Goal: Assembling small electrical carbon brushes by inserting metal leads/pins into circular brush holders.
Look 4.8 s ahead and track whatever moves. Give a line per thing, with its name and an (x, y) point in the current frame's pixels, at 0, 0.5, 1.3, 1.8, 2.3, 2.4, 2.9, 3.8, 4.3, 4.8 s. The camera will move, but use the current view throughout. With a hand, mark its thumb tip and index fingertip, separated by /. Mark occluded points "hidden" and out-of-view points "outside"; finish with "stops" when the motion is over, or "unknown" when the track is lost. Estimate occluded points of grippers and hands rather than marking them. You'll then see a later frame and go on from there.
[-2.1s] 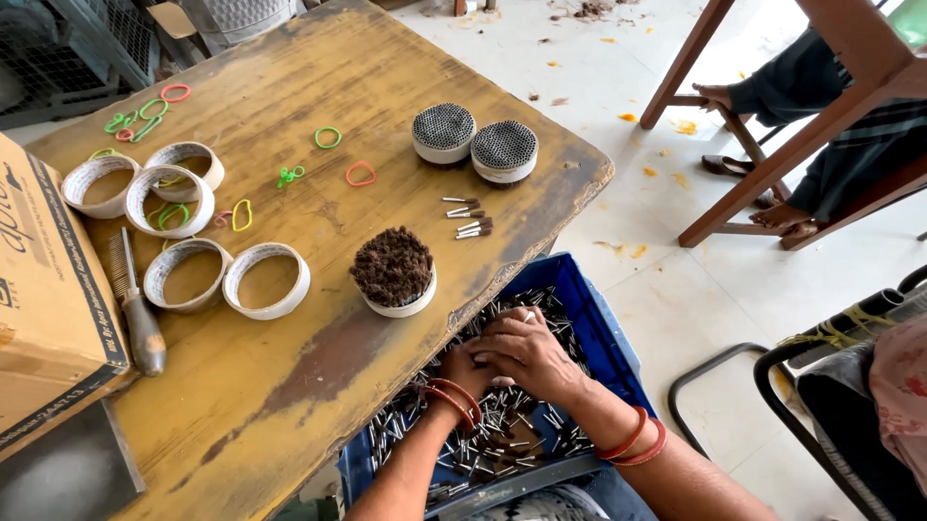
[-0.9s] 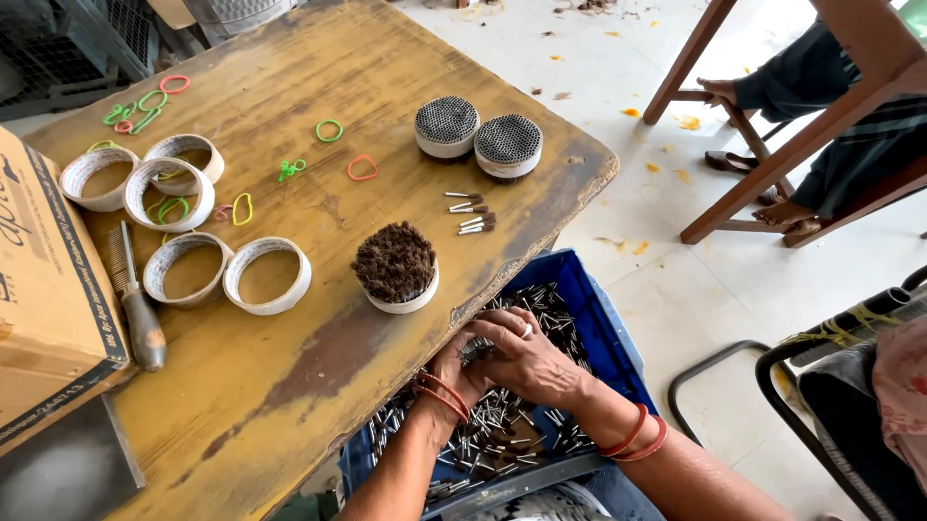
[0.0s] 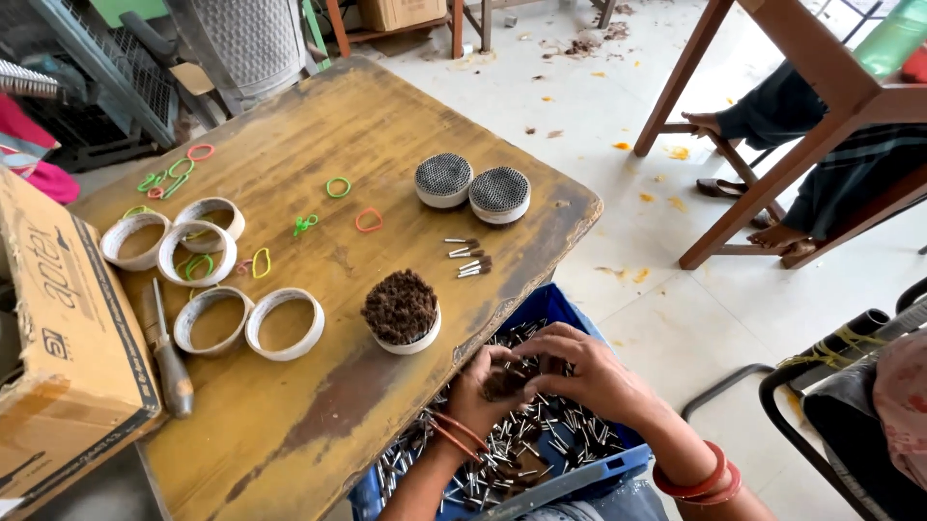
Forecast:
white ring packed with brown brushes: (403, 313) (403, 313) (372, 294) (357, 276) (272, 260) (272, 260) (272, 260) (376, 279) (380, 288) (373, 295)
handful of metal-tipped brown brushes: (505, 379) (461, 361) (343, 311) (325, 314) (331, 319) (343, 330) (385, 315) hidden hidden hidden
left hand: (530, 393)/(515, 354) (477, 376)/(457, 311) (364, 297)/(370, 303) (350, 295)/(360, 297) (353, 307)/(335, 286) (357, 312)/(317, 274) (295, 353)/(278, 246) (428, 338)/(358, 240) (429, 343)/(370, 244) (431, 336)/(346, 244)
right hand: (525, 403)/(511, 353) (479, 353)/(464, 333) (414, 333)/(400, 327) (401, 313)/(386, 271) (361, 354)/(341, 265) (335, 357)/(316, 297) (388, 315)/(377, 307) (444, 326)/(407, 316) (436, 320)/(408, 317) (392, 376)/(360, 278)

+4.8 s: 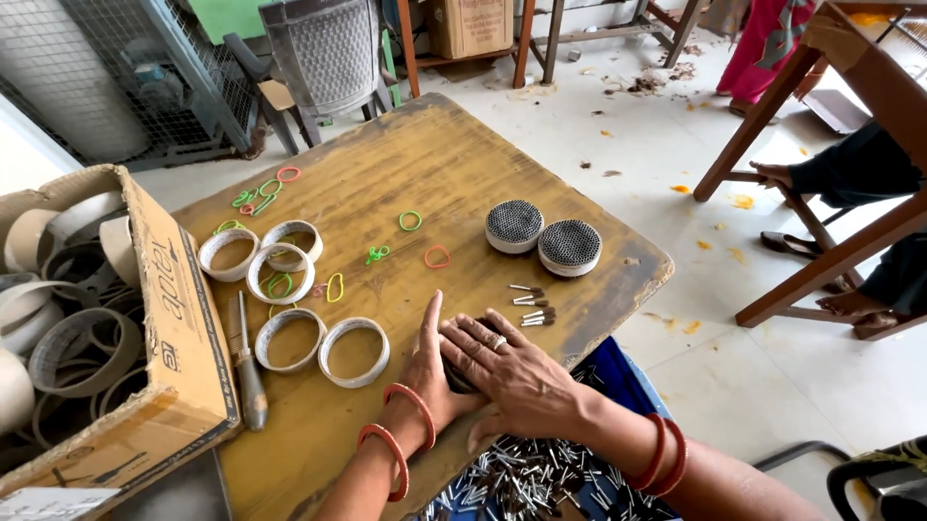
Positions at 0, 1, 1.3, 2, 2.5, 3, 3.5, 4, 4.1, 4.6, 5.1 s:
white ring packed with brown brushes: (462, 362) (473, 351) (470, 344) (470, 344) (466, 346) (472, 352) (459, 360) (476, 353) (479, 356) (459, 354) (468, 366)
small cluster of metal-tipped brushes: (533, 307) (529, 311) (530, 321) (478, 368) (491, 376) hidden hidden hidden hidden hidden hidden
left hand: (497, 395)/(426, 296) (495, 382)/(441, 299) (476, 373)/(429, 302) (467, 370)/(464, 363) (490, 389)/(437, 294) (497, 394)/(452, 298) (491, 380)/(412, 295) (508, 402)/(445, 290) (518, 386)/(482, 308) (450, 316)/(463, 315) (452, 318)/(476, 323)
right hand: (465, 437)/(443, 336) (548, 334)/(530, 289) (541, 324)/(537, 316) (486, 368)/(479, 358) (508, 378)/(492, 370) (503, 384)/(483, 375) (464, 435)/(442, 326) (520, 408)/(515, 380) (527, 438)/(520, 414) (545, 411)/(538, 395) (509, 360)/(496, 334)

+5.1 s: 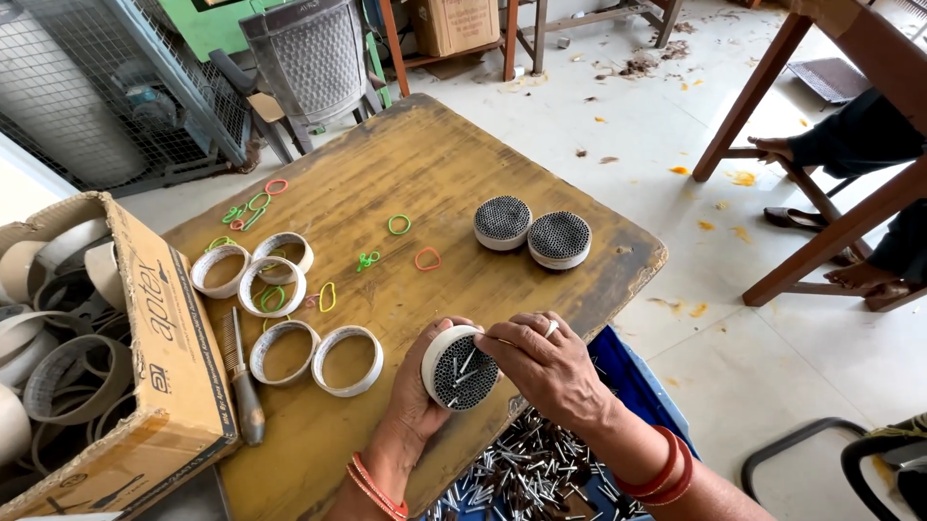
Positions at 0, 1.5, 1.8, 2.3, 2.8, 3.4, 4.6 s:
white ring packed with brown brushes: (461, 369) (466, 367) (452, 358) (453, 361) (473, 334) (460, 329) (460, 329)
left hand: (441, 322)/(466, 325) (445, 323)/(465, 325) (426, 321)/(449, 318) (426, 318)/(452, 320) (490, 338)/(489, 300) (571, 438)/(560, 396) (571, 429)/(560, 391)
right hand: (498, 363)/(482, 337) (480, 405)/(475, 378) (491, 420)/(499, 394) (531, 396)/(531, 382) (564, 422)/(555, 404) (581, 398)/(580, 393) (555, 397)/(549, 384)

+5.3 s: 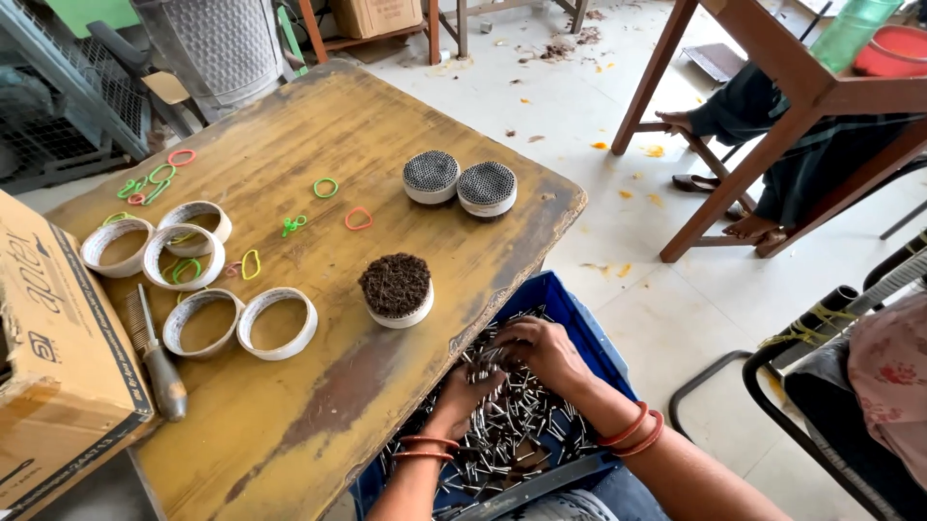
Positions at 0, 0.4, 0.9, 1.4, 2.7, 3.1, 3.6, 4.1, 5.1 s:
handful of metal-tipped brown brushes: (487, 357) (488, 357) (474, 358) (485, 368) (477, 359) (484, 377) (480, 364) stops
left hand: (505, 379)/(499, 364) (509, 378)/(494, 347) (489, 357)/(484, 348) (488, 351)/(493, 350) (497, 378)/(489, 367) (487, 353)/(489, 341) (500, 373)/(502, 365) (460, 339)/(466, 336) (493, 370)/(496, 362)
right hand: (506, 355)/(495, 345) (494, 361)/(490, 340) (491, 373)/(492, 363) (502, 352)/(493, 345) (500, 369)/(483, 362) (485, 399)/(476, 347) (498, 370)/(480, 364) (491, 391)/(465, 382) (497, 375)/(477, 365)

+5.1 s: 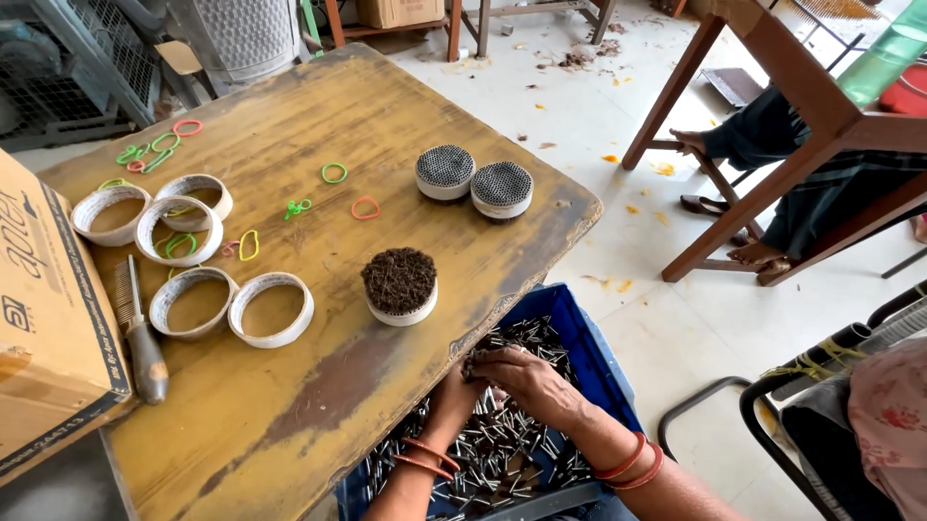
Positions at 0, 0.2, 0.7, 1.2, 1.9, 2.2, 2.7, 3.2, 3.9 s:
handful of metal-tipped brown brushes: (475, 365) (487, 361) (483, 372) (488, 379) (481, 368) (480, 371) (476, 372) (483, 367) (474, 370)
left hand: (493, 376)/(496, 368) (491, 362)/(486, 345) (492, 377)/(493, 376) (489, 361)/(486, 354) (490, 378)/(499, 376) (497, 379)/(501, 379) (468, 349)/(483, 350) (494, 356)/(503, 356) (493, 370)/(498, 359)
right hand: (499, 382)/(479, 370) (507, 364)/(497, 350) (495, 389)/(481, 379) (508, 369)/(497, 356) (494, 398)/(477, 377) (498, 389)/(487, 376) (493, 414)/(470, 407) (506, 389)/(504, 374) (483, 418)/(477, 354)

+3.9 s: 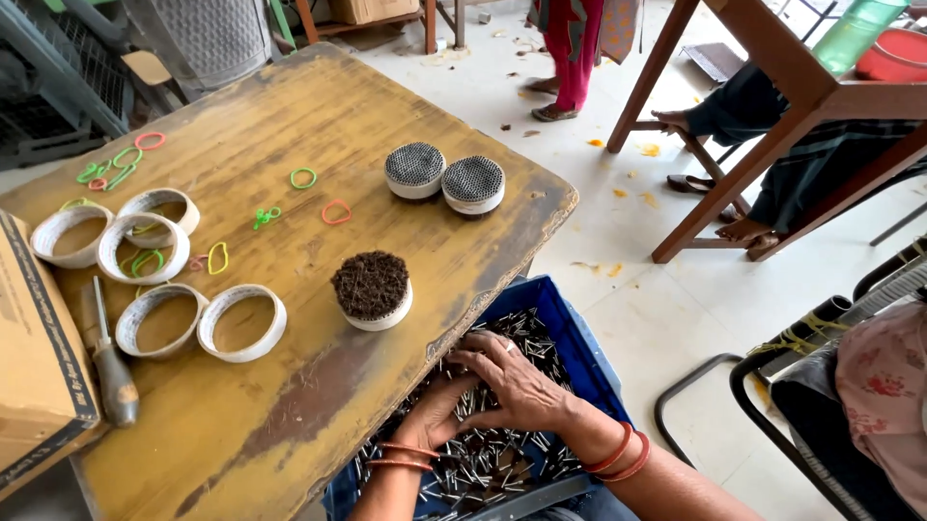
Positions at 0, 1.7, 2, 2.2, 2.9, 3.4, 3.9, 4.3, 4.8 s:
handful of metal-tipped brown brushes: (456, 373) hidden hidden hidden (487, 385) (491, 376) (480, 357) (487, 367) (482, 367)
left hand: (477, 371)/(483, 359) (474, 388)/(481, 380) unknown
right hand: (466, 423)/(455, 359) (490, 360)/(481, 347) (481, 356)/(470, 330) (498, 350)/(487, 331) (501, 398)/(483, 376) (505, 377)/(500, 356) (515, 378)/(494, 347) (501, 380)/(492, 357) (502, 380)/(503, 367)

